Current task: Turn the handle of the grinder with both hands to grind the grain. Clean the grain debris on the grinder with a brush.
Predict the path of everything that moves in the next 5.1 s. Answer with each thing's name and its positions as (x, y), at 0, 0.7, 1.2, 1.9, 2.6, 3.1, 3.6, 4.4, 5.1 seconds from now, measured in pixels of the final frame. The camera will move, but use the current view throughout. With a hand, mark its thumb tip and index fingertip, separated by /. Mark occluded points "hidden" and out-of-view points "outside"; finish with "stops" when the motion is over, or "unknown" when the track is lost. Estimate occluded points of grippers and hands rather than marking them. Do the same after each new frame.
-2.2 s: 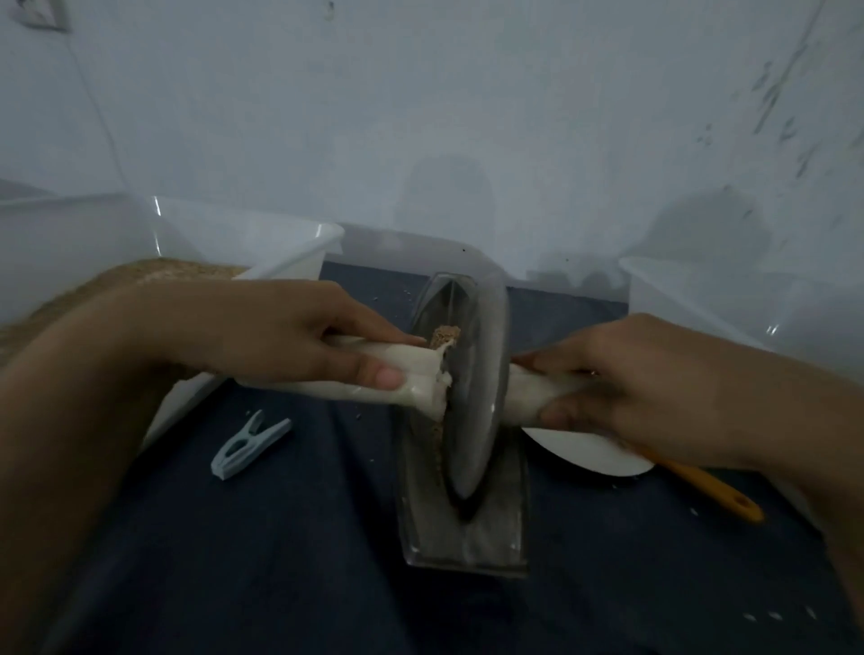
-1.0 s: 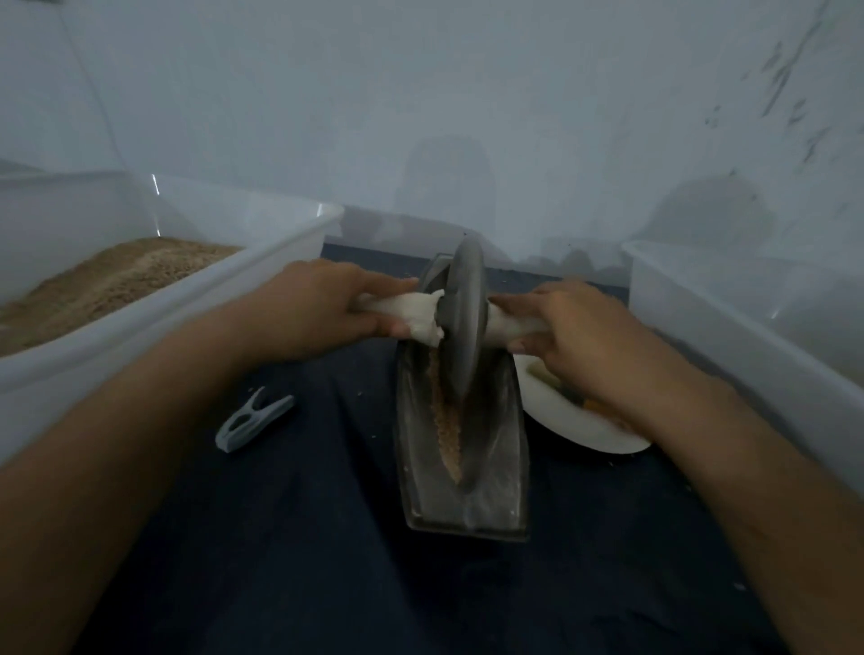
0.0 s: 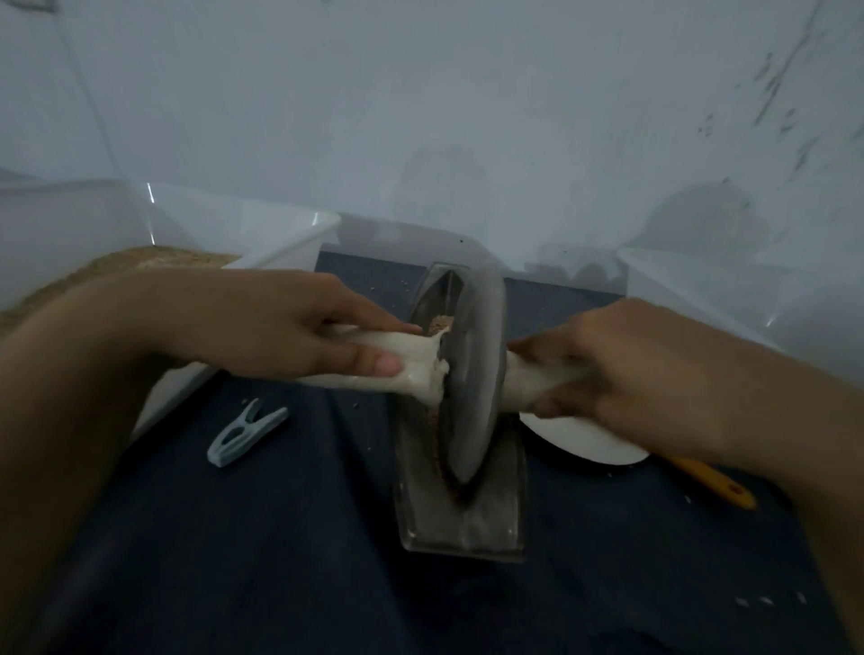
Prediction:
metal grinding wheel with white-wrapped handles: (474, 374) (466, 353) (457, 314) (460, 329) (454, 312) stops
orange-handled brush: (675, 461) hidden hidden hidden (639, 425) (670, 312) (706, 170) (495, 325) (513, 299)
left hand: (404, 362)/(451, 333) (410, 355)/(448, 310) (404, 315)/(412, 263) (406, 326)/(417, 281) (406, 310)/(410, 254) stops
right hand: (510, 390)/(468, 337) (503, 362)/(461, 319) (507, 321)/(478, 275) (507, 337)/(476, 282) (604, 417)/(590, 374) (673, 314)/(638, 296) (767, 130)/(722, 155) (467, 301)/(479, 340) (492, 279)/(492, 318)

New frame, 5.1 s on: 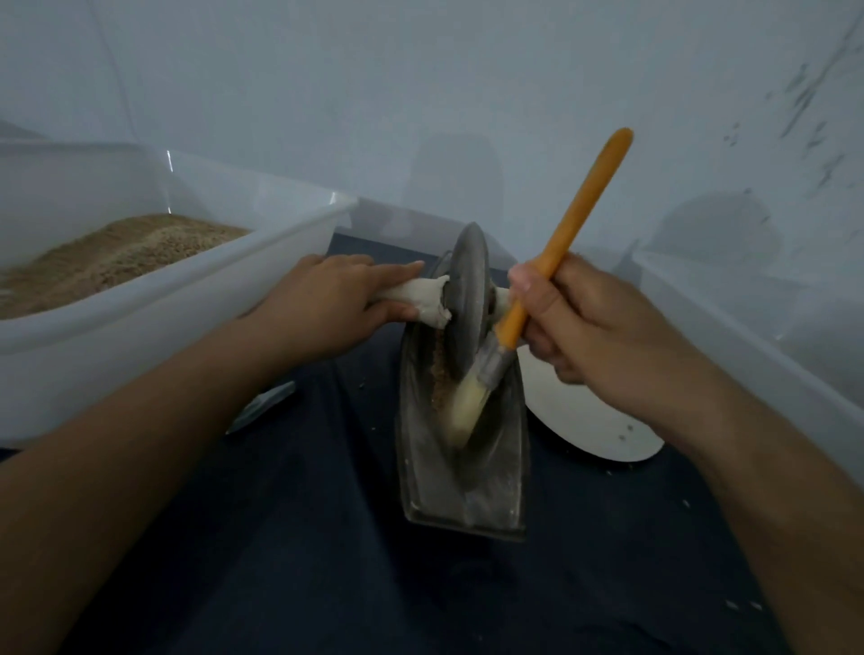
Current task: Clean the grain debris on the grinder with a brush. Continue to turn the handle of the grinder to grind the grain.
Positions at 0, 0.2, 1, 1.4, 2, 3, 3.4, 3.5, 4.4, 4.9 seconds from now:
metal grinding wheel with white-wrapped handles: (468, 298) (468, 301) (474, 335) (461, 352) (463, 347) (467, 331) (469, 330) (470, 329) (463, 342) (471, 320)
orange-handled brush: (535, 286) (510, 321) (563, 189) (517, 235) (506, 243) (690, 419) (678, 411) stops
left hand: (420, 293)/(429, 236) (421, 295)/(430, 235) (402, 341)/(430, 302) (393, 361)/(420, 315) (394, 356)/(421, 312) (395, 341)/(418, 314) (395, 340)/(428, 309) (399, 337)/(436, 296) (409, 323)/(436, 299) (420, 299)/(432, 286)
right hand: (512, 266)/(507, 307) (484, 299)/(493, 330) (543, 197)/(541, 205) (490, 239)/(485, 253) (479, 246)/(474, 257) (660, 434)/(654, 345) (585, 334)/(561, 293) (533, 351)/(531, 315) (516, 366)/(519, 344) (525, 335)/(515, 318)

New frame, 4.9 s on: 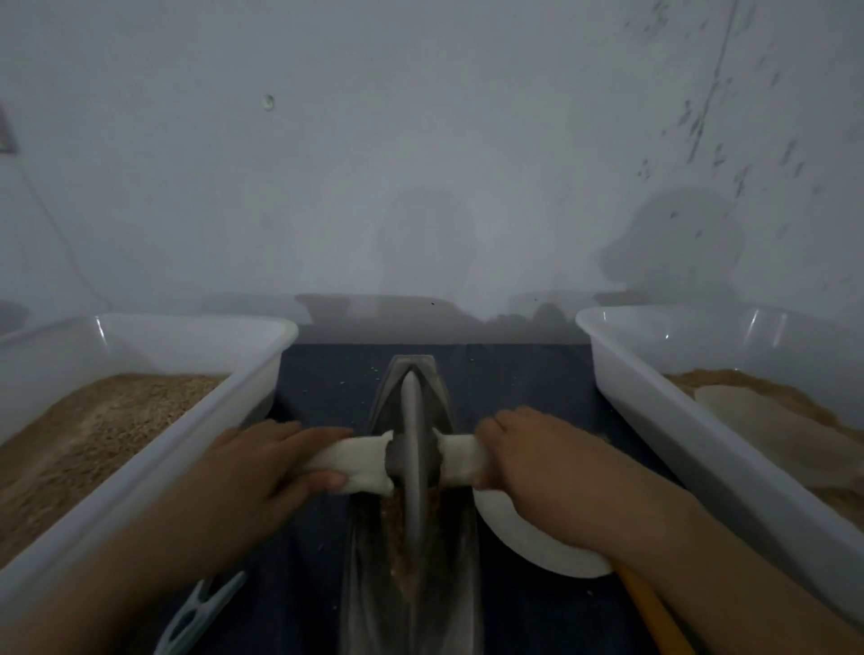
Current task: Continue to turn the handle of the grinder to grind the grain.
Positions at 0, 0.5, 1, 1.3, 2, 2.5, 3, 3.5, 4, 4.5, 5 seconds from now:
metal grinding wheel with white-wrapped handles: (413, 462) (409, 426) (416, 491) (412, 427) (411, 430) (414, 501) (415, 464) (413, 436) (412, 513) (413, 449) (410, 438)
left hand: (342, 484)/(369, 432) (364, 429)/(350, 425) (316, 511)/(362, 453) (361, 443)/(348, 429) (352, 447)/(349, 424) (339, 498)/(358, 474) (344, 475)/(367, 432) (361, 452)/(348, 422) (316, 520)/(361, 479) (348, 472)/(361, 435) (355, 464)/(357, 419)
right hand: (475, 456)/(463, 436) (460, 413)/(450, 381) (466, 499)/(475, 465) (455, 433)/(457, 378) (460, 419)/(444, 380) (460, 506)/(479, 485) (460, 461)/(473, 454) (476, 431)/(461, 413) (472, 515)/(473, 480) (466, 446)/(462, 428) (474, 432)/(455, 405)

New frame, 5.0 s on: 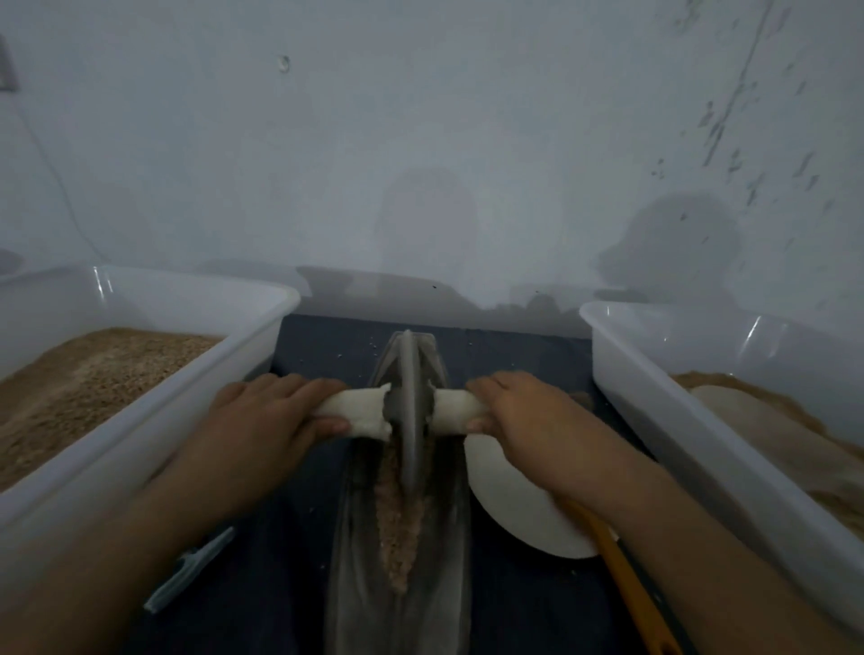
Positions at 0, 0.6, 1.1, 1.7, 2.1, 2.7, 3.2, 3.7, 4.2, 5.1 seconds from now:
metal grinding wheel with white-wrapped handles: (409, 411) (407, 469) (408, 445) (414, 409) (407, 478) (408, 468) (415, 400) (412, 447) (407, 466) (414, 488)
left hand: (356, 428)/(356, 388) (332, 456)/(357, 448) (326, 460)/(357, 430) (357, 413)/(352, 388) (324, 470)/(348, 456) (317, 467)/(348, 448) (368, 412)/(354, 367) (334, 438)/(350, 438) (324, 458)/(343, 454) (323, 482)/(356, 463)
right hand: (473, 410)/(455, 383) (468, 465)/(465, 445) (462, 450)/(465, 434) (462, 414)/(457, 390) (466, 483)/(476, 457) (463, 482)/(486, 468) (459, 409)/(455, 374) (469, 446)/(469, 437) (464, 470)/(477, 452) (464, 521)/(514, 505)

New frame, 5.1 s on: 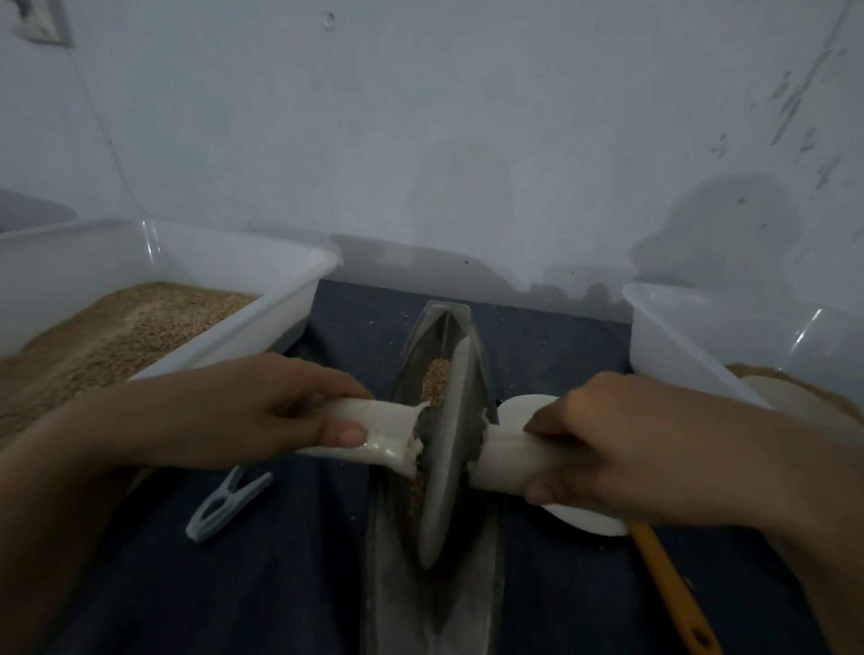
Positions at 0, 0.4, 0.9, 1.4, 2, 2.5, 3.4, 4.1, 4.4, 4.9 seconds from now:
metal grinding wheel with white-wrapped handles: (451, 447) (446, 367) (451, 431) (445, 410) (451, 377) (445, 404) (446, 373) (449, 383) stops
left hand: (363, 433)/(392, 420) (394, 373)/(379, 335) (368, 414)/(378, 419) (370, 413)/(383, 394) (397, 381)/(385, 343) (379, 403)/(378, 393) (397, 378)/(379, 348) (385, 382)/(387, 351) (389, 387)/(388, 360) (382, 381)/(383, 357)
right hand: (499, 484)/(552, 472) (500, 372)/(493, 345) (498, 447)/(513, 430) (495, 424)/(508, 413) (490, 391)/(490, 368) (491, 408)/(487, 390) (489, 378)/(481, 336) (497, 389)/(489, 370) (485, 398)/(487, 376) (492, 390)/(486, 372)

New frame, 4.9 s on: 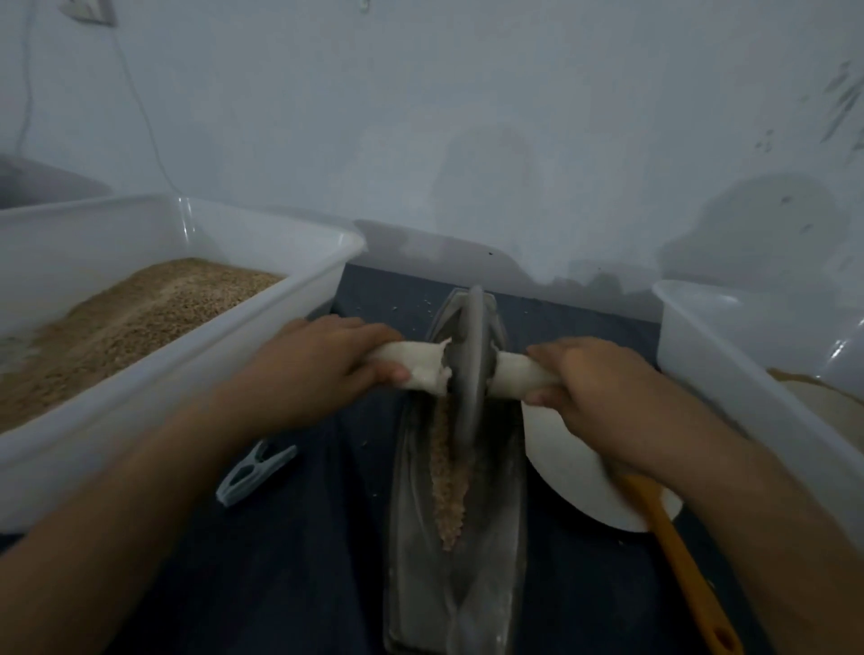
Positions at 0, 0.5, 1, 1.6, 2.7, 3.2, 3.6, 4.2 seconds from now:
metal grinding wheel with white-wrapped handles: (471, 370) (476, 433) (477, 364) (476, 355) (473, 403) (479, 350) (474, 432) (475, 394)
left hand: (409, 363)/(409, 340) (394, 413)/(410, 408) (416, 362)/(415, 321) (413, 357)/(412, 313) (405, 398)/(420, 381) (418, 352)/(416, 306) (398, 413)/(417, 400) (410, 392)/(422, 369)
right hand: (517, 378)/(512, 360) (526, 477)/(540, 456) (515, 386)/(517, 352) (522, 364)/(515, 329) (516, 430)/(525, 411) (521, 365)/(517, 330) (526, 470)/(528, 429) (517, 418)/(512, 396)

